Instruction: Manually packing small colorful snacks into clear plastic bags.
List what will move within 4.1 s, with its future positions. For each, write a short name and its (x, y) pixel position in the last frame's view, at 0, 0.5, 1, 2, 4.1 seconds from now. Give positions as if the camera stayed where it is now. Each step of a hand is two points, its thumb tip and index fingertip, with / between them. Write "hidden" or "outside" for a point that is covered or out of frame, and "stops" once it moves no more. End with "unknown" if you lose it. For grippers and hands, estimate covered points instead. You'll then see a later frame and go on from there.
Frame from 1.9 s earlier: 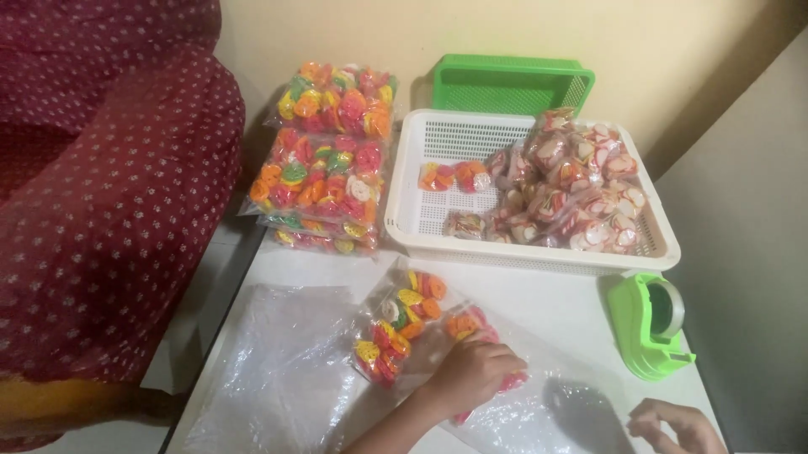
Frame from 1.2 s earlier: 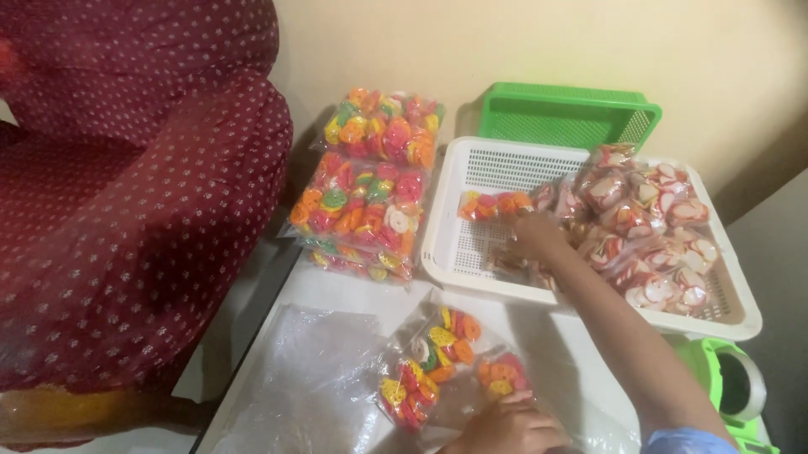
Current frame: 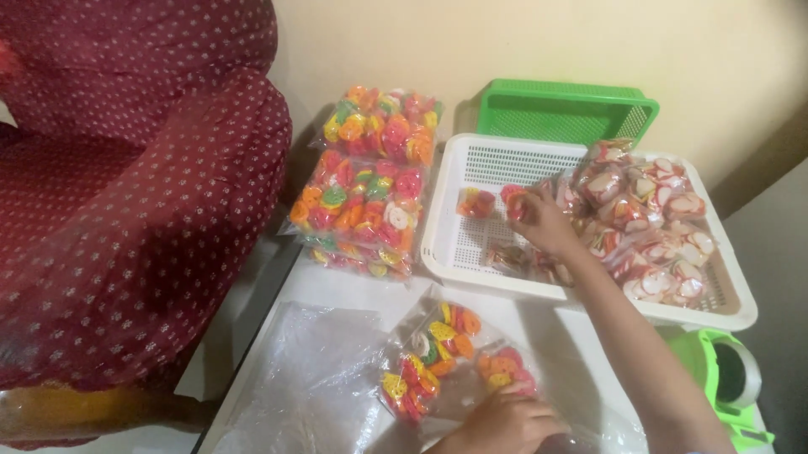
large clear plastic bag being filled: (508, 401) (528, 429) (529, 435) (525, 425) (503, 392)
small packet of orange and pink snacks: (516, 202) outside outside (562, 398) (562, 398)
small packet of yellow, orange and pink snacks: (476, 203) (476, 203) (476, 203) (476, 203) (518, 207)
left hand: (545, 434)/(564, 427) (539, 416)/(565, 416) (546, 415)/(571, 419) (546, 426)/(570, 421) (555, 438)/(568, 424)
right hand: (507, 221)/(511, 209) outside/(705, 446) outside/(586, 428) outside/(604, 442) (514, 223)/(520, 193)

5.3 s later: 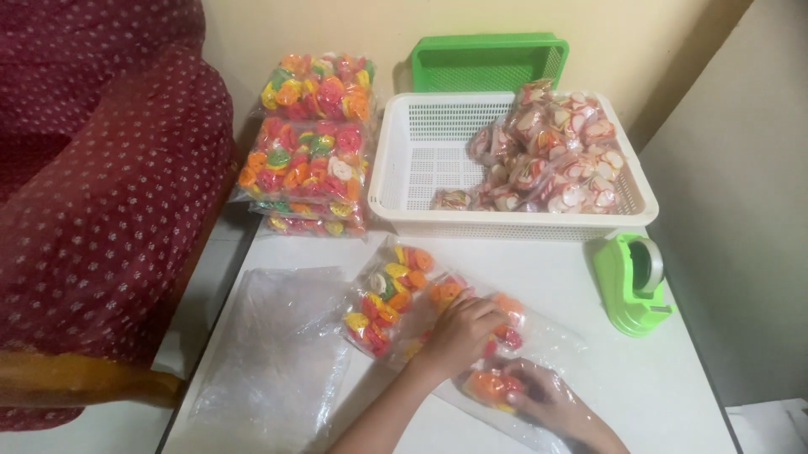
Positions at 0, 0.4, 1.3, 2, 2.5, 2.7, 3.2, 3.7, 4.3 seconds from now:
small packet of yellow, orange and pink snacks: (494, 387) (483, 404) (470, 414) stops
small packet of red, orange and yellow snacks: hidden (430, 358) (416, 344) (421, 348) (416, 349) (416, 349) (417, 347) (411, 359) (419, 357)
left hand: (483, 330)/(505, 328) (420, 294)/(428, 284) (377, 303)/(385, 298) (377, 306)/(387, 298) (378, 307)/(388, 299) (377, 307)/(387, 299) (392, 316)/(397, 303) (415, 348)/(410, 313) (329, 295)/(348, 287)
right hand: (505, 394)/(502, 376) (502, 372)/(488, 375) (415, 360)/(413, 325) (416, 351)/(412, 332) (425, 361)/(421, 341) (418, 364)/(406, 334) (416, 366)/(424, 343) (417, 376)/(392, 342) (423, 365)/(423, 347)

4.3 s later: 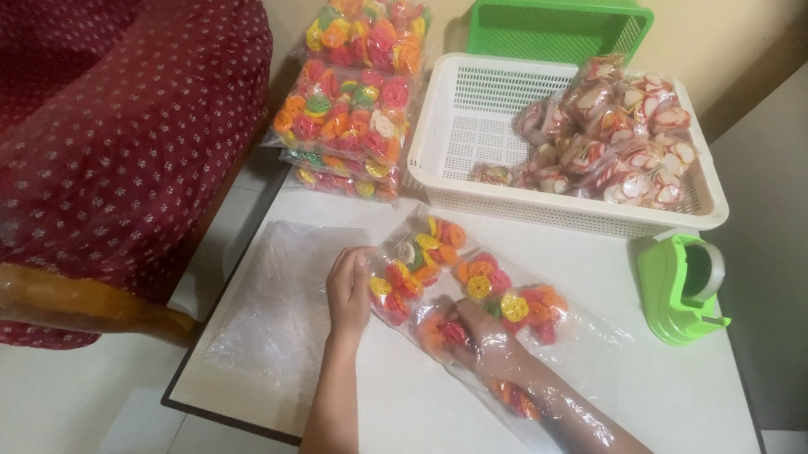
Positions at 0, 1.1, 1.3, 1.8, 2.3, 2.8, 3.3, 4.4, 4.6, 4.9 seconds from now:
small packet of orange, pink and yellow snacks: (482, 277) (497, 279) (502, 281) (498, 288) stops
small packet of red, orange and yellow snacks: (442, 334) (479, 354) (479, 354) (479, 354) (479, 354) (481, 350) (449, 333) (435, 332) stops
left hand: (359, 257)/(377, 252) (375, 259)/(389, 257) (377, 259)/(390, 257) (375, 256)/(387, 255) (371, 256)/(383, 254) (386, 265)/(399, 258) (394, 273)/(406, 262) (421, 298)/(440, 288) stops
right hand: (445, 343)/(447, 324) (469, 321)/(478, 307) (467, 327)/(472, 303) (436, 336)/(429, 317) (449, 329)/(442, 315) (466, 355)/(467, 315) (446, 351)/(447, 291) (448, 335)/(432, 312) (450, 338)/(435, 298) (448, 337)/(434, 300)

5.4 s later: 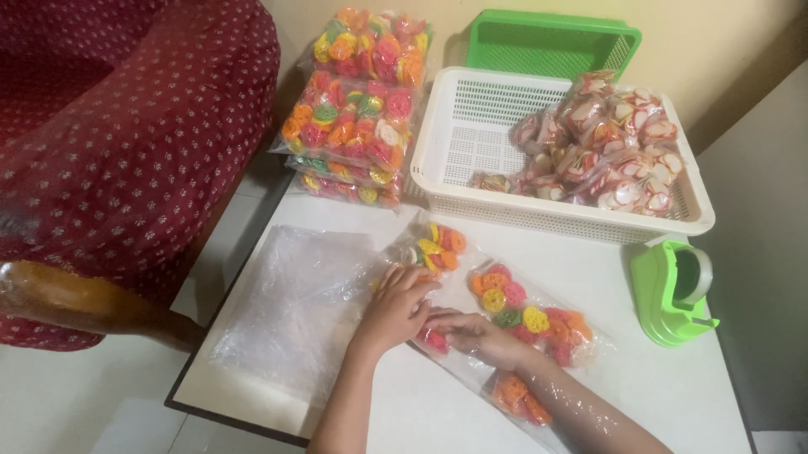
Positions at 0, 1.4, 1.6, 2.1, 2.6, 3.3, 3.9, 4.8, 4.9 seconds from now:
small packet of orange, pink and yellow snacks: (496, 289) (453, 303) (452, 308) (445, 311) (437, 309) (445, 313) (445, 313) hidden hidden
small packet of green, yellow and pink snacks: (525, 323) (525, 323) (525, 323) (525, 323) (525, 323) (516, 334) (481, 309) (463, 302) (461, 300)
left hand: (428, 305)/(442, 288) (437, 316)/(442, 292) (441, 307)/(442, 288) (439, 314)/(442, 289) (445, 318)/(447, 299) (446, 314)/(449, 310) (446, 312)/(449, 307) (463, 312)/(465, 295) (461, 311)/(463, 293)
right hand: (441, 341)/(423, 321) (460, 334)/(457, 293) (468, 320)/(458, 297) (451, 348)/(447, 303) (424, 344)/(431, 301) (496, 340)/(494, 318) (477, 321)/(480, 304) (477, 337)/(465, 290) (487, 342)/(476, 311)

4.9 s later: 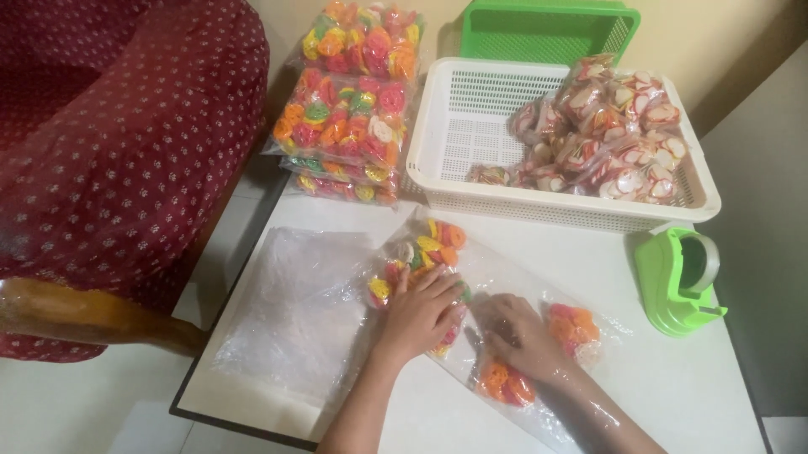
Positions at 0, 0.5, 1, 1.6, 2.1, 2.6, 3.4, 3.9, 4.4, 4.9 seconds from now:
small packet of orange and pink snacks: (572, 329) (572, 329) (572, 329) (572, 329) (572, 329) (572, 329) (572, 329) (572, 329) (561, 318) (535, 312)
small packet of yellow, orange and pink snacks: (506, 381) (514, 307) (500, 286) (482, 280) (480, 270) hidden hidden hidden hidden hidden
left hand: (462, 307)/(465, 289) (458, 308)/(464, 289) (460, 310)/(466, 291) (469, 297)/(473, 279) (493, 295)/(493, 271) (495, 296)/(493, 270) (494, 294)/(492, 271) (488, 291)/(491, 271) stops
right hand: (491, 337)/(478, 306) (489, 334)/(477, 314) (495, 315)/(496, 276) (464, 306)/(455, 281) (460, 297)/(463, 275) (459, 287)/(468, 261) (460, 293)/(467, 269) (476, 317)/(488, 268) (515, 347)/(498, 320) (557, 336)/(543, 312)

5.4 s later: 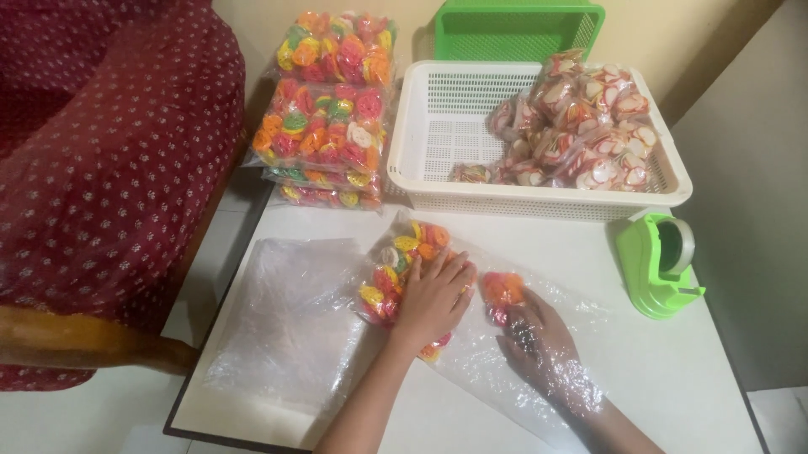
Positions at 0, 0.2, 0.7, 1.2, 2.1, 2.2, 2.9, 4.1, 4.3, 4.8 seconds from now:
small packet of orange and pink snacks: (502, 296) (495, 289) (491, 275) (476, 259) (462, 254) stops
left hand: (471, 289)/(474, 266) (472, 290)/(475, 266) (474, 290)/(476, 268) (471, 290)/(483, 269) (473, 294)/(484, 272) (473, 294)/(483, 270) (476, 299)/(481, 274) (478, 300)/(484, 274) (480, 301)/(484, 277) (486, 304)/(484, 277)
right hand: (505, 334)/(507, 305) (495, 308)/(499, 275) (468, 285)/(489, 257) (478, 276)/(495, 270) (467, 301)/(468, 273) (468, 293)/(472, 285) (452, 328)/(448, 333) (472, 294)/(469, 284) (463, 306)/(461, 270) (477, 298)/(469, 267)

